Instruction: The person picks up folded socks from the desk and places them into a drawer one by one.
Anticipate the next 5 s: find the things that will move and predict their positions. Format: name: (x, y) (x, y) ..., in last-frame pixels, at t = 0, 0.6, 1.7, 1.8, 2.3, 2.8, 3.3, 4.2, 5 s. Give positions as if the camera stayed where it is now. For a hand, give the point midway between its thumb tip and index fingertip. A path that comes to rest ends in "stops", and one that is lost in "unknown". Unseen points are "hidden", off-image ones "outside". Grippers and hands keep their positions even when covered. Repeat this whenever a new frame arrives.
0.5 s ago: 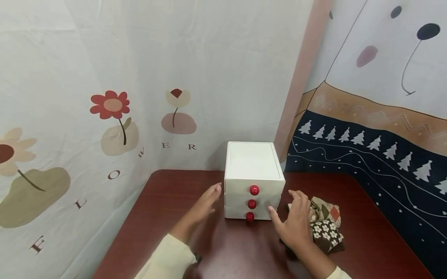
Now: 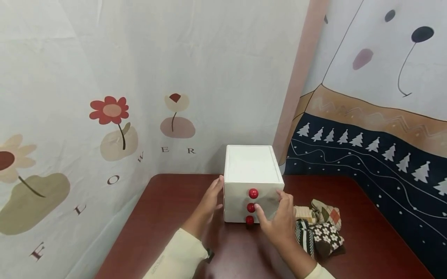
white drawer with red knob: (254, 191) (253, 191) (254, 200) (255, 201) (256, 206) (256, 207) (249, 211) stops
black and white striped socks: (305, 236) (305, 236) (305, 236) (305, 236) (305, 236) (305, 236) (305, 236) (290, 236) (288, 235)
right hand: (261, 199) (249, 196) (247, 211) (248, 213) (248, 222) (254, 226) (285, 234) (296, 232) (290, 230)

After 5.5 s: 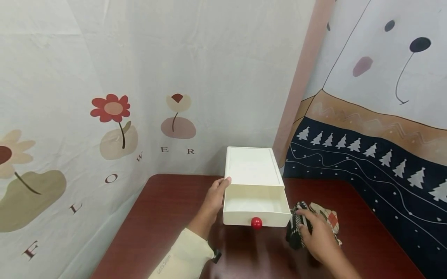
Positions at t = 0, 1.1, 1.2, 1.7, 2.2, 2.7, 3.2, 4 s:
black and white striped socks: (297, 226) (289, 188) (283, 187) (253, 188) (243, 191) (238, 196) (234, 198) (235, 200)
right hand: (292, 218) (287, 182) (280, 181) (251, 183) (240, 189) (235, 197) (232, 202) (231, 202)

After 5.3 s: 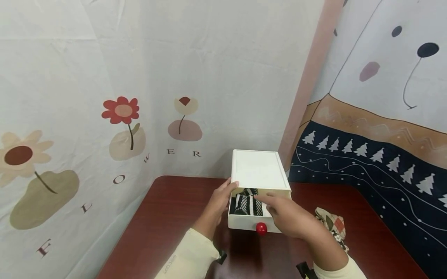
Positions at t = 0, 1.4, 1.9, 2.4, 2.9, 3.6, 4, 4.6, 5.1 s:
brown floral socks: (344, 247) (344, 247) (344, 247) (326, 247) (325, 247) (327, 250) (328, 245) (318, 223) (320, 207)
right hand: (254, 205) (305, 212) (317, 227) (323, 243) (326, 247) (326, 247) (328, 239) (322, 220) (323, 201)

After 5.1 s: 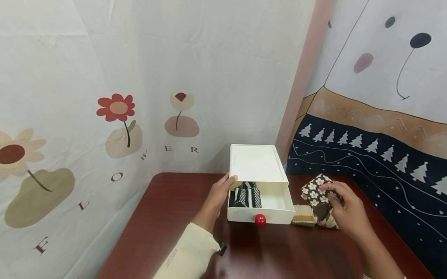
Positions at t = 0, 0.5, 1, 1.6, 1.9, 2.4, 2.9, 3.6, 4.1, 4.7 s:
brown floral socks: (318, 194) (306, 179) (285, 177) (273, 187) (273, 193) (270, 197) (268, 197) (268, 196) (269, 190) (269, 190)
right hand: (320, 192) (309, 179) (287, 178) (275, 189) (274, 193) (270, 199) (267, 200) (270, 197) (268, 193) (256, 223)

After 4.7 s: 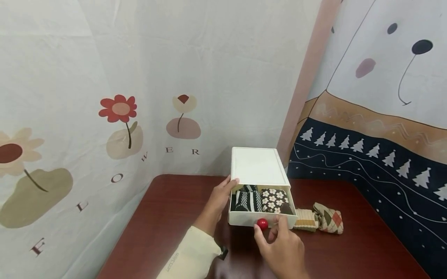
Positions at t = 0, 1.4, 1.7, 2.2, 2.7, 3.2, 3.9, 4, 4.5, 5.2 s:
white drawer with red knob: (262, 214) (261, 199) (260, 196) (260, 193) stops
white drawer with red knob: hidden hidden hidden (252, 206) (252, 206) (252, 206) (256, 207) (256, 207) (257, 210) (258, 215)
right hand: (258, 226) (255, 207) (255, 203) (255, 199) (254, 198) (254, 200) (251, 213) (251, 213) (251, 219) (252, 228)

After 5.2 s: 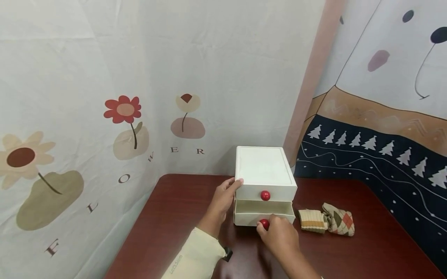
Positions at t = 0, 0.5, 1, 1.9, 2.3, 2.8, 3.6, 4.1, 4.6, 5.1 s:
cream and mustard striped socks: (312, 221) (312, 221) (312, 221) (312, 221) (312, 221) (312, 221) (303, 218) (302, 219) (303, 222) (304, 226)
right hand: (258, 229) (259, 236) (260, 241) (267, 255) (290, 251) (307, 231) (303, 216) (298, 216) (296, 220) (297, 222)

